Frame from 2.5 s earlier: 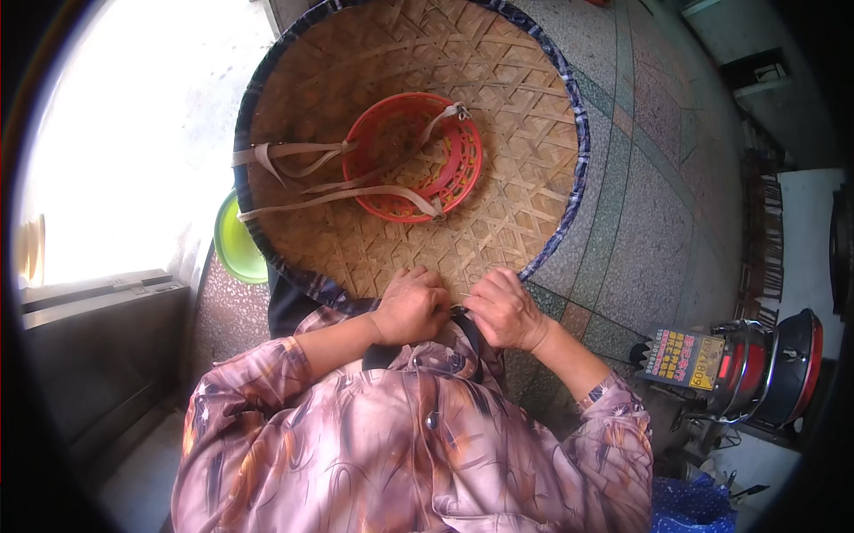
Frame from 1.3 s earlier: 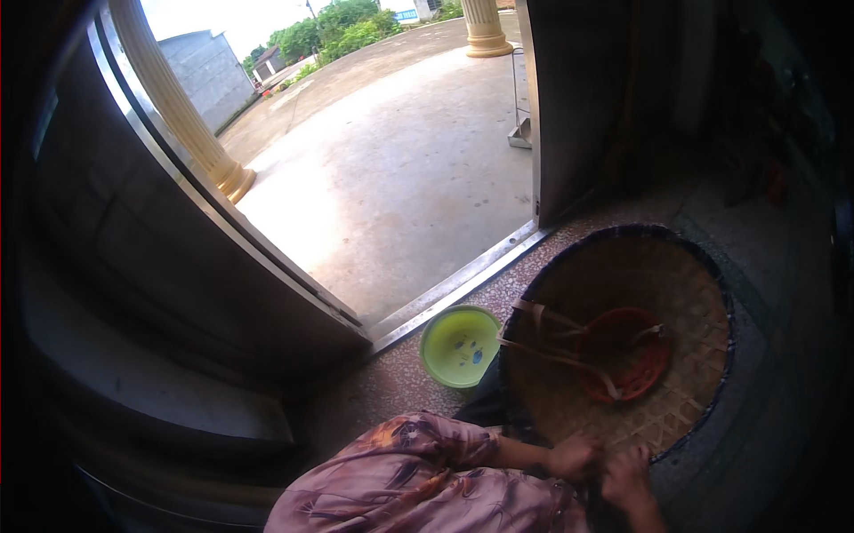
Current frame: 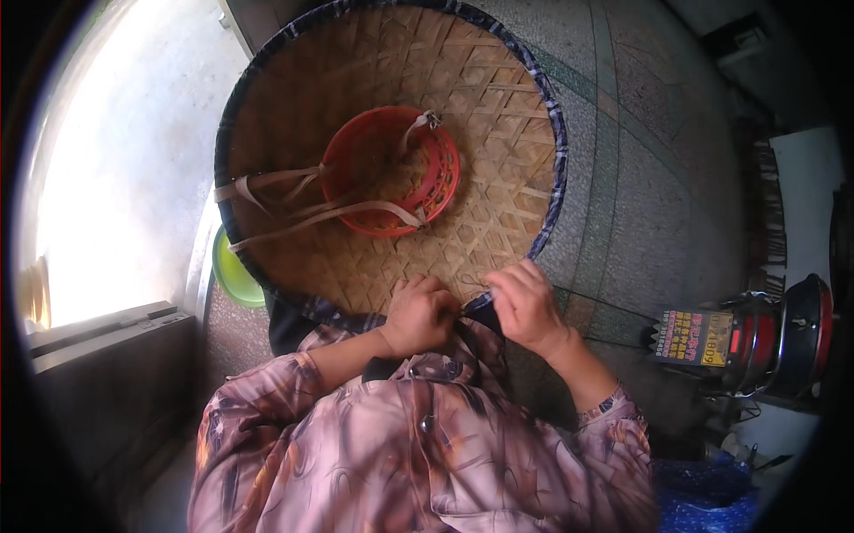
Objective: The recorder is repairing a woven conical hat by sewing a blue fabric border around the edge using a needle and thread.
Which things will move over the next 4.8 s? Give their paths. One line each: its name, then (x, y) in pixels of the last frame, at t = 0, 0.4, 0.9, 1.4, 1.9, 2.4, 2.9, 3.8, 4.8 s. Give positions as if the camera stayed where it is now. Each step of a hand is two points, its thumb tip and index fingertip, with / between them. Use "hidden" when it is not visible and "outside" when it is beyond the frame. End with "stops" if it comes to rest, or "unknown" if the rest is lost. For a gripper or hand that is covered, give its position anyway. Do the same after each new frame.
sewing needle with dark thread: (483, 282) (493, 311) (481, 315) (479, 315) (476, 314) (473, 315) (472, 315) stops
right hand: (497, 295)/(493, 285) (504, 316)/(501, 307) (491, 320)/(489, 316) (493, 320)/(488, 315) (490, 319)/(485, 314) (484, 320)/(481, 317) (484, 317)/(480, 313) (482, 316)/(482, 319) (479, 316)/(475, 315)

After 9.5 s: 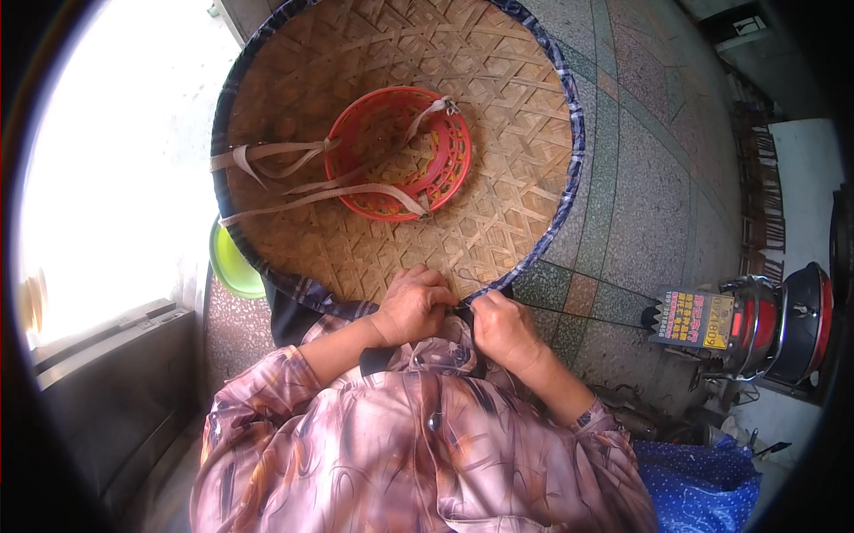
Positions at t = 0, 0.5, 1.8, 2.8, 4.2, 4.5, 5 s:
left hand: (439, 307)/(452, 307) (438, 307)/(452, 306) (436, 307)/(452, 303) (430, 310)/(438, 299) (415, 312)/(433, 304) (422, 309)/(434, 303) (406, 318)/(415, 305)
right hand: (479, 312)/(478, 310) (478, 312)/(478, 312) (480, 313)/(478, 314) (454, 296)/(455, 290) (453, 277)/(459, 276) (447, 298)/(451, 290) (453, 296)/(456, 289)

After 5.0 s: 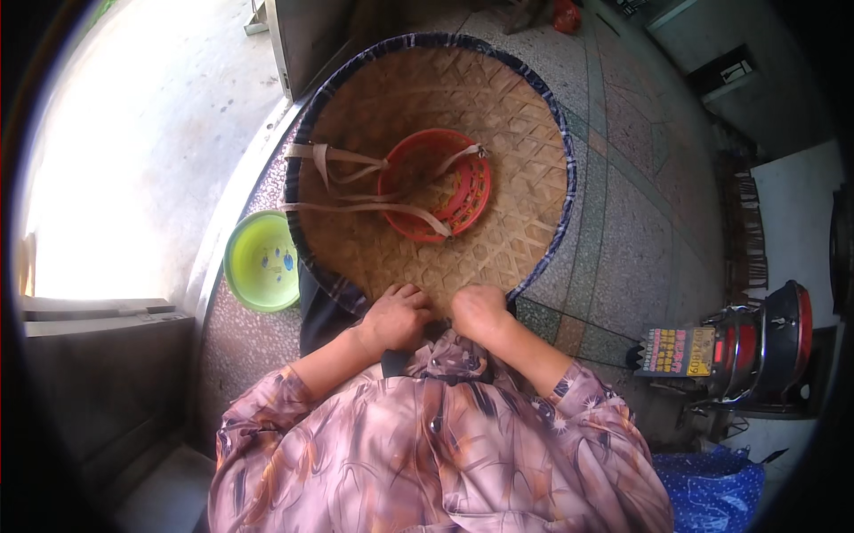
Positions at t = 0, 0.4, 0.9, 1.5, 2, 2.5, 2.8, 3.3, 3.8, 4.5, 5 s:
woven conical hat with blue fabric border: (430, 177) (430, 178) (428, 180) (424, 178) (413, 172) (422, 175) (421, 177) (419, 178) stops
sewing needle with dark thread: hidden (454, 284) (475, 177) (645, 193) (723, 209) (465, 309) (466, 307) (468, 306) (471, 304) (494, 310) (479, 321)
left hand: (421, 333)/(429, 322) (418, 331)/(432, 321) (462, 324)/(459, 314) (456, 317)/(455, 315) (463, 303)/(463, 299) (444, 300)/(452, 293) (454, 328)/(459, 316) (449, 325)/(452, 317) (460, 321)/(458, 315) stops
right hand: (461, 317)/(464, 312) (454, 287)/(459, 291) (481, 174)/(472, 177) (656, 13)/outside (733, 217)/(735, 208) (482, 312)/(475, 307) (482, 312)/(476, 308) (483, 312)/(478, 305) (480, 308)/(483, 309) (502, 309)/(499, 286) (487, 323)/(488, 323)

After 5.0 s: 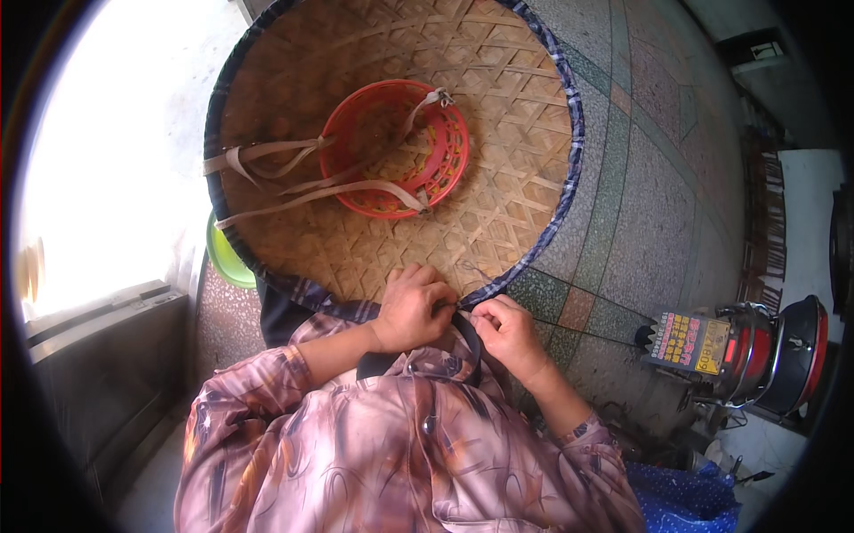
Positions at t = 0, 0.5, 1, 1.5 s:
sewing needle with dark thread: (468, 314) (461, 312) (455, 304) (456, 306)

